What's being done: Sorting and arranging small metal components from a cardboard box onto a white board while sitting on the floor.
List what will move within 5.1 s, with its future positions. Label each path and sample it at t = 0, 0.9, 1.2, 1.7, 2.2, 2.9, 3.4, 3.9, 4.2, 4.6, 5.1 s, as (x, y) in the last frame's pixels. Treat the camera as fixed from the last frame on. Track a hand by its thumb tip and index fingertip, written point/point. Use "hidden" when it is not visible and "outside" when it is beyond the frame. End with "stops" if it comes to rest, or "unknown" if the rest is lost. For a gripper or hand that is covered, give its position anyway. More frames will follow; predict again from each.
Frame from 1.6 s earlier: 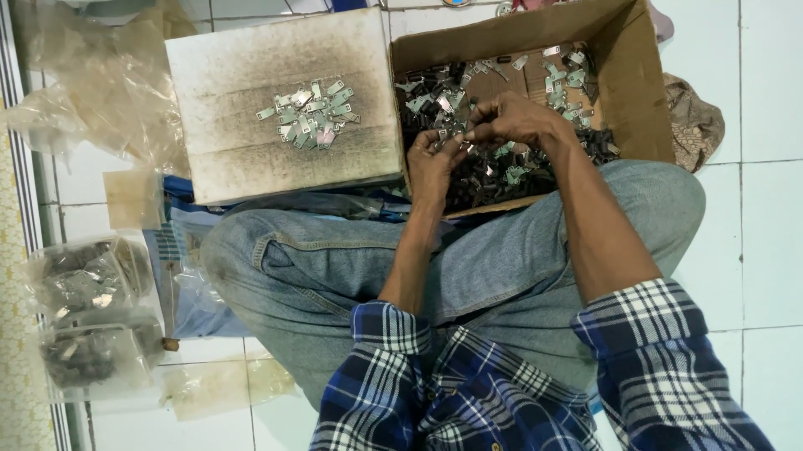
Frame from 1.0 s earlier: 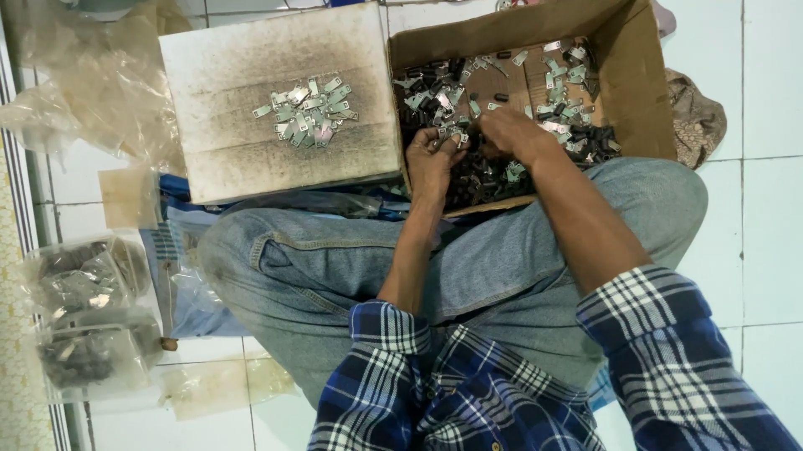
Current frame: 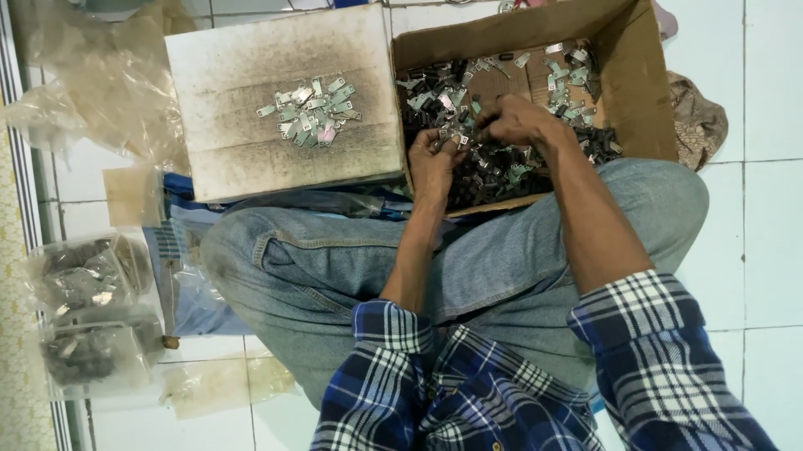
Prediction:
handful of small silver metal tabs: (454, 138) (460, 135) (451, 127) (304, 114) hidden hidden hidden hidden hidden hidden hidden
left hand: (455, 137)/(446, 133) (467, 136)/(455, 127) (463, 139)/(450, 129) (294, 114)/(287, 107) (282, 121)/(264, 78) (300, 117)/(257, 97) (310, 123)/(260, 106) (318, 128)/(265, 105) (316, 117)/(267, 103) (489, 120)/(497, 111) (466, 145)/(466, 150)
right hand: (475, 141)/(479, 132) (483, 129)/(479, 122) (481, 123)/(476, 115) (319, 116)/(313, 98) (314, 109)/(323, 79) (309, 114)/(321, 60) (337, 122)/(325, 64) (321, 121)/(327, 60) (367, 108)/(355, 70) (514, 103)/(511, 80) (504, 129)/(509, 128)

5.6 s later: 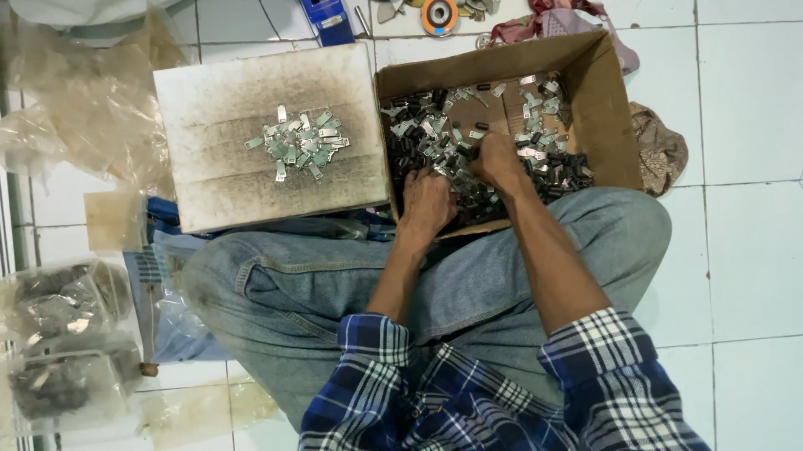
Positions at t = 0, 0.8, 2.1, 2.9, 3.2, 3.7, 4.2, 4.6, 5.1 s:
handful of small silver metal tabs: hidden hidden hidden (445, 161) (442, 159) (443, 165) (438, 162) (435, 155) (428, 158)
left hand: (449, 200)/(443, 197) (451, 208)/(444, 170) (450, 201)/(436, 167) (442, 159)/(436, 152) (434, 161)/(437, 151) (442, 169)/(440, 161) (433, 161)/(432, 156) (433, 159)/(433, 156) (426, 165)/(420, 156)
right hand: (475, 164)/(482, 162) (470, 162)/(473, 158) (449, 171)/(447, 166) (447, 164)/(448, 154) (453, 157)/(453, 154) (450, 161)/(450, 148) (447, 166)/(449, 157) (446, 158)/(446, 153) (468, 153)/(468, 151)

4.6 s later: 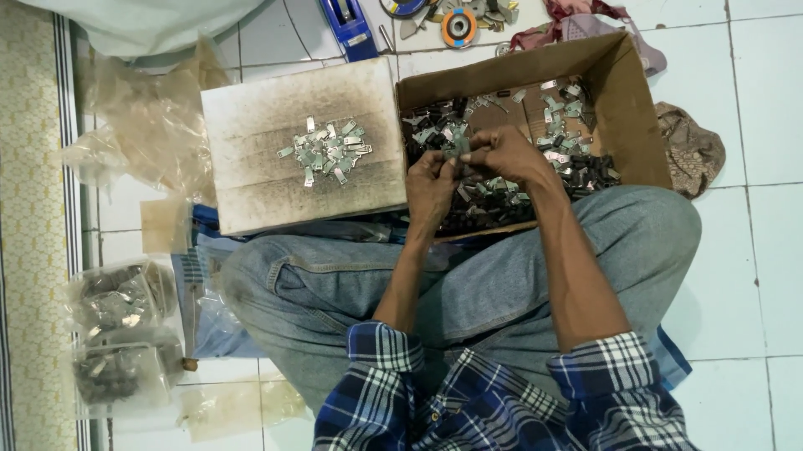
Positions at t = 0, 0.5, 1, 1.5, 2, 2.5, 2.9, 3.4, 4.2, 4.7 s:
handful of small silver metal tabs: (454, 157) (446, 159) (436, 158) (436, 156) (438, 148) (449, 155) stops
left hand: (452, 160)/(452, 158) (443, 165)/(438, 157) (434, 160)/(432, 153) (432, 161)/(430, 155) (440, 155)/(434, 147) (454, 159)/(452, 151) (445, 156)/(448, 150) (449, 156)/(450, 154) stops
right hand: (465, 159)/(466, 154) (492, 155)/(491, 153) (489, 150)/(490, 155) (437, 150)/(441, 134) (454, 129)/(459, 119) (473, 133)/(481, 114) (457, 159)/(459, 135) (464, 155)/(454, 151) (466, 157)/(460, 150) (487, 176)/(482, 166)

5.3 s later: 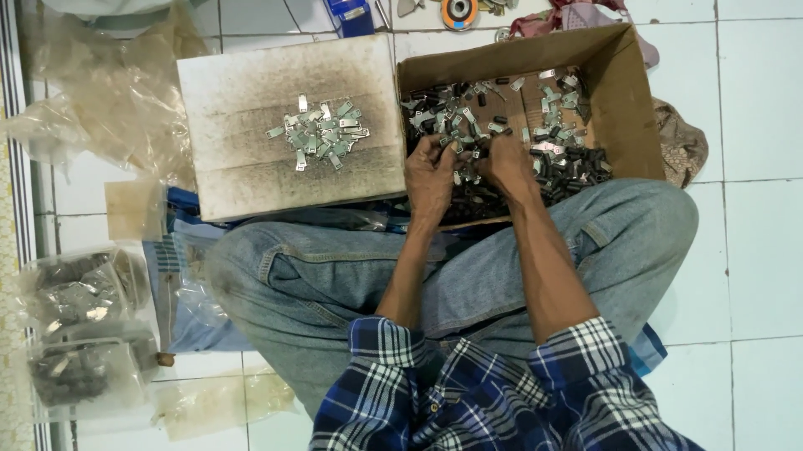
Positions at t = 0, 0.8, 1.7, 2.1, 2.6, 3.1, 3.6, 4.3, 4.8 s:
handful of small silver metal tabs: (449, 143) (450, 144) (451, 139) (453, 138) (457, 141) (459, 136) (436, 156) hidden hidden
left hand: (454, 143)/(452, 137) (459, 147)/(453, 137) (448, 142)/(446, 132) (453, 145)/(454, 136) (457, 147)/(453, 140) (459, 148)/(453, 140) (443, 170)/(435, 158) (295, 139)/(273, 113) (294, 154)/(279, 141)
right hand: (490, 162)/(490, 162) (474, 174)/(474, 163) (481, 129)/(480, 122) (469, 132)/(471, 123) (468, 132)/(470, 125) (474, 122)/(475, 121) (440, 142)/(446, 133) (331, 122)/(336, 88) (325, 150)/(324, 96)

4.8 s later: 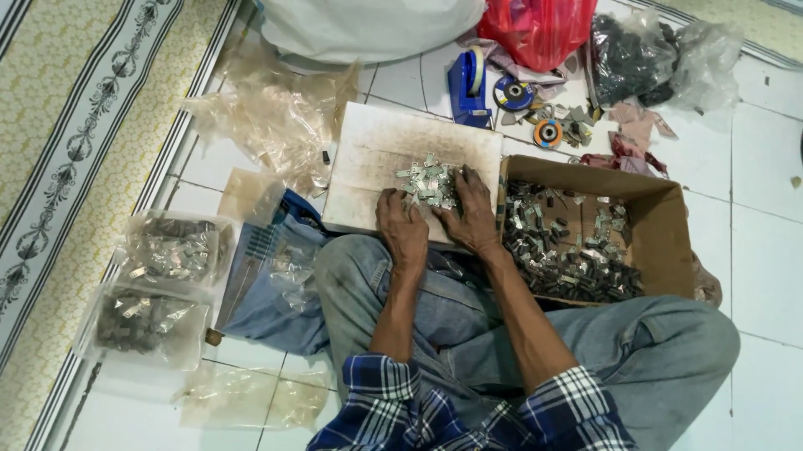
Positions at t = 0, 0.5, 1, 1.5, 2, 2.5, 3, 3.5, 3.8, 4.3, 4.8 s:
left hand: (416, 205)/(408, 191) (425, 212)/(416, 200) (530, 261)/(546, 246) (533, 260)/(530, 258) (533, 240)/(532, 235) (531, 234)/(530, 234) (539, 234)/(529, 229) (545, 243)/(537, 236) stops
right hand: (433, 210)/(454, 169) (445, 205)/(468, 163) (551, 264)/(552, 265) (544, 253)/(544, 257) (544, 273)/(540, 263) (546, 245)/(545, 245) (554, 243)/(551, 239) (555, 243)/(556, 230) (560, 243)/(560, 230) (561, 251)/(560, 244) (555, 266)/(553, 256)

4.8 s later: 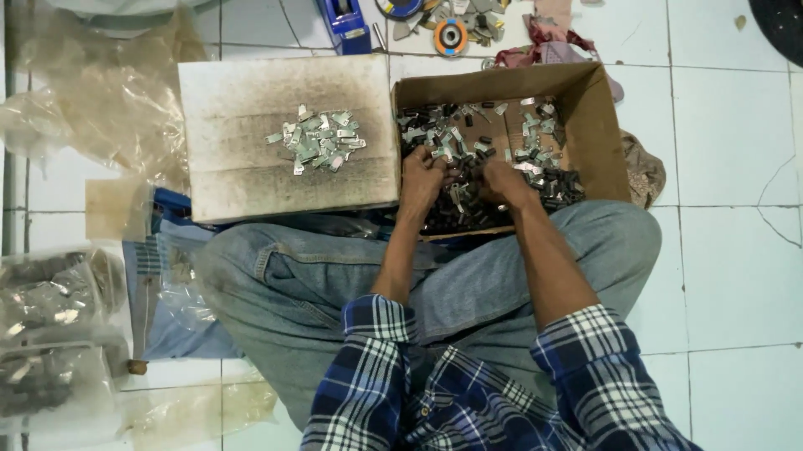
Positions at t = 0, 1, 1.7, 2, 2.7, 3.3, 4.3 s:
handful of small silver metal tabs: (439, 155) (444, 158) (454, 158) (456, 158) (313, 148) hidden hidden
left hand: (450, 158)/(445, 152) (455, 158)/(450, 154) (456, 159)/(446, 152) (454, 161)/(448, 153) (314, 155)/(291, 133) (292, 161)/(276, 137) (463, 191)/(477, 179)
right hand: (483, 182)/(480, 171) (476, 157)/(479, 152) (468, 155)/(472, 147) (467, 155)/(470, 147) (323, 146)/(323, 135) (318, 151)/(337, 108) (502, 192)/(508, 190)

